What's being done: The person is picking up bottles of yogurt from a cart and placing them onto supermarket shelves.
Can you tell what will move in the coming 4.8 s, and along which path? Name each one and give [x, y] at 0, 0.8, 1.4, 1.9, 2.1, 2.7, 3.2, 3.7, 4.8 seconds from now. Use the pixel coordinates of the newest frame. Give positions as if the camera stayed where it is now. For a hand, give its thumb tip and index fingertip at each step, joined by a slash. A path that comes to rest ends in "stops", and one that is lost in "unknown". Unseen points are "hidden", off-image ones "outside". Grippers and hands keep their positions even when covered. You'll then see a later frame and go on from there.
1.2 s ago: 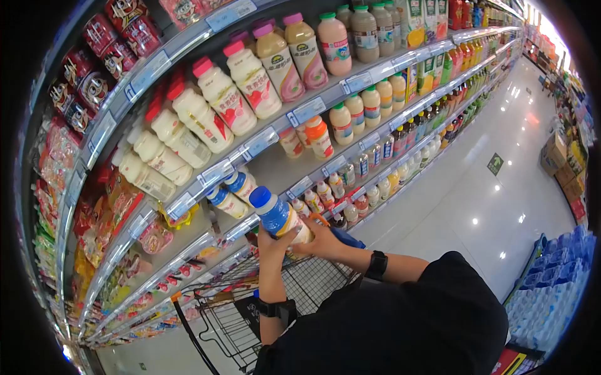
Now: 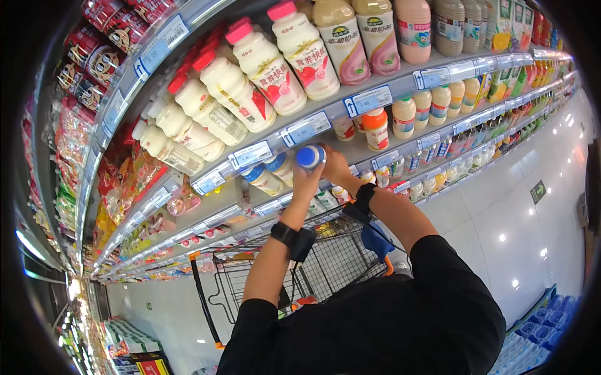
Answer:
left hand: [321, 162]/[305, 149] [310, 153]/[297, 147] [314, 164]/[298, 153] [309, 182]/[294, 168] [311, 184]/[297, 170] [306, 187]/[292, 176] [322, 209]/[311, 203] [306, 208]/[297, 203] [296, 188]/[298, 173]
right hand: [313, 168]/[318, 145] [305, 151]/[311, 139] [303, 160]/[313, 139] [305, 170]/[314, 145] stops

